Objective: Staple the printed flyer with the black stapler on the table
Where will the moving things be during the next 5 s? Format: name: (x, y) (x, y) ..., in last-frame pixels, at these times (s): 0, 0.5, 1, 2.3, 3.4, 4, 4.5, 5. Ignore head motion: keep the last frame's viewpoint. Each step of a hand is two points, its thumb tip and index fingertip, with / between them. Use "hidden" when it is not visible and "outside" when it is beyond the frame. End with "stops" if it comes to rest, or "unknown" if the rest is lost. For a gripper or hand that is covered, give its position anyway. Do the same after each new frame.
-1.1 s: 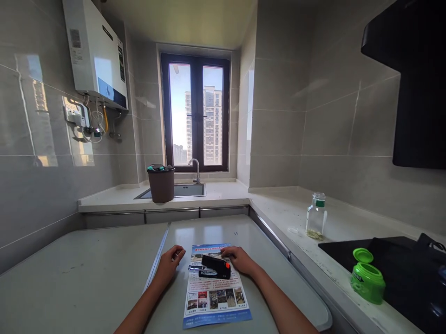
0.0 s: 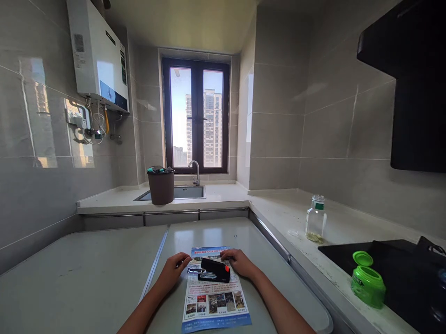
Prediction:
black stapler: (214, 271) (214, 271) (214, 271) (213, 271) (216, 266) (212, 277) (210, 281) (223, 251)
left hand: (191, 258)/(193, 263) (192, 260)/(195, 263) (193, 262)/(196, 261) (196, 274)/(201, 273) (197, 270)/(201, 270) (203, 290)/(201, 273) (203, 294)/(202, 279) (195, 270)/(198, 259)
right hand: (228, 260)/(221, 261) (228, 261)/(221, 261) (228, 263)/(221, 262) (212, 280)/(207, 264) (214, 273)/(213, 258) (210, 286)/(208, 269) (207, 293)/(205, 275) (218, 252)/(220, 246)

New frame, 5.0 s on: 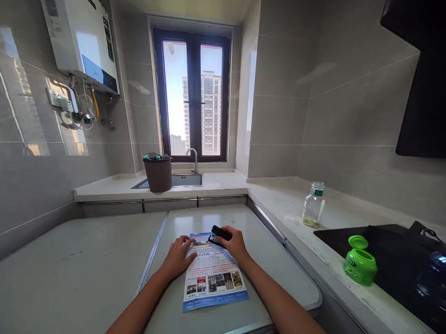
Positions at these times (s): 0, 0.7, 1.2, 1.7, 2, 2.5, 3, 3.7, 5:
black stapler: (221, 236) (231, 231) (229, 236) (226, 243) (224, 245) (221, 247) (219, 249) (217, 250) (205, 242)
printed flyer: (212, 269) (206, 280) (204, 272) (203, 279) (200, 282) (200, 283) (200, 283) (199, 281) (197, 286)
left hand: (193, 253)/(196, 243) (192, 256)/(194, 248) (187, 244)/(192, 241) (187, 247)/(192, 241) (204, 275)/(213, 262) (206, 279)/(216, 267) (206, 279)/(216, 267) (205, 279)/(215, 267) (173, 233)/(174, 246)
right hand: (215, 237)/(218, 231) (229, 231)/(230, 226) (228, 238)/(226, 229) (222, 248)/(218, 240) (219, 248)/(213, 241) (217, 251)/(209, 243) (218, 252)/(209, 246) (218, 256)/(208, 253) (205, 249)/(205, 243)

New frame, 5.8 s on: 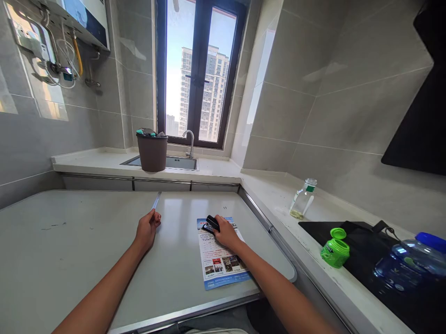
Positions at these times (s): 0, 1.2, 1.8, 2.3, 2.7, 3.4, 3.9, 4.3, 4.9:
black stapler: (212, 225) (226, 227) (226, 227) (226, 227) (226, 227) (226, 227) (226, 227) (222, 223) (169, 228)
printed flyer: (221, 250) (234, 248) (234, 248) (234, 248) (234, 248) (234, 248) (234, 248) (228, 243) (171, 253)
right hand: (215, 231)/(214, 225) (247, 219)/(246, 221) (246, 219)/(246, 221) (246, 219)/(245, 221) (246, 219)/(245, 221) (242, 214)/(239, 214) (232, 220)/(226, 213) (219, 215)/(217, 210) (175, 218)/(171, 212)

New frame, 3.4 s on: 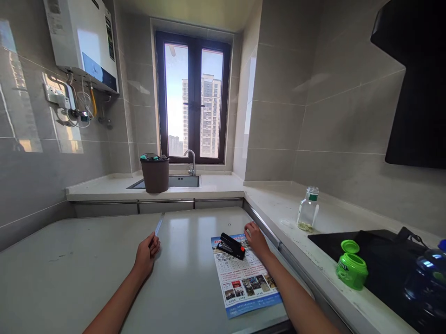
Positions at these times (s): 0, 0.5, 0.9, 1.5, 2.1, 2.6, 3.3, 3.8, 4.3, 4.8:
black stapler: (232, 246) (232, 246) (228, 242) (173, 251) (169, 251) (169, 251) (169, 251) (171, 252) (175, 253) (182, 250)
printed flyer: (243, 272) (243, 272) (236, 265) (174, 280) (171, 280) (171, 280) (171, 280) (171, 280) (171, 280) (182, 284)
left hand: (156, 232)/(154, 245) (157, 232)/(155, 246) (157, 233)/(155, 245) (152, 232)/(149, 244) (152, 232)/(150, 244) (152, 233)/(150, 245) (153, 233)/(152, 245) (165, 234)/(166, 233) (174, 238)/(174, 237) (181, 240)/(183, 238)
right hand: (247, 230)/(244, 231) (238, 238)/(231, 230) (224, 233)/(222, 227) (179, 240)/(175, 233) (205, 236)/(205, 238) (236, 235)/(238, 240) (236, 233)/(238, 238) (236, 233)/(238, 238) (217, 235)/(217, 241) (181, 261)/(183, 253)

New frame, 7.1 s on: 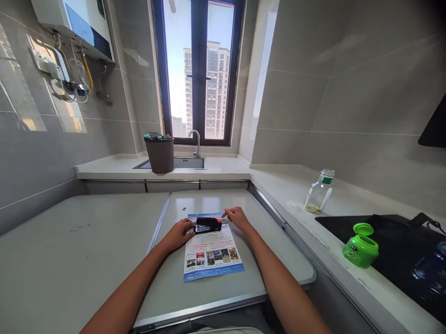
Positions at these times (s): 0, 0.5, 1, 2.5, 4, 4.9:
left hand: (195, 233)/(198, 230) (195, 232)/(197, 229) (195, 233)/(197, 229) (195, 233)/(197, 228) (195, 233)/(197, 229) (188, 217)/(189, 216)
right hand: (224, 208)/(221, 218) (222, 212)/(219, 221) (219, 216)/(226, 222) (220, 218)/(226, 222) (207, 229)/(205, 219) (208, 228)/(207, 218)

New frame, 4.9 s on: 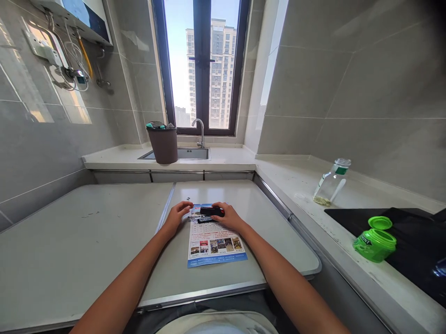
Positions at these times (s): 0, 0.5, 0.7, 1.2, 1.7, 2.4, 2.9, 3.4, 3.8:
black stapler: (211, 214) (211, 209) (204, 212) (203, 213) (217, 210) (216, 215) (216, 216) (221, 214) (221, 212)
left hand: (191, 206)/(193, 205) (182, 200)/(194, 205) (182, 200)/(196, 208) (186, 204)/(193, 208) (184, 201)/(185, 204) (187, 202)/(186, 212) (191, 204)/(191, 216) (197, 218)/(197, 228) (197, 218)/(200, 224)
right hand: (212, 217)/(211, 207) (216, 212)/(211, 208) (213, 214)/(206, 215) (209, 216)/(205, 219) (217, 214)/(218, 206) (218, 218)/(214, 209) (217, 219)/(214, 209) (200, 224)/(194, 220) (203, 218)/(199, 217)

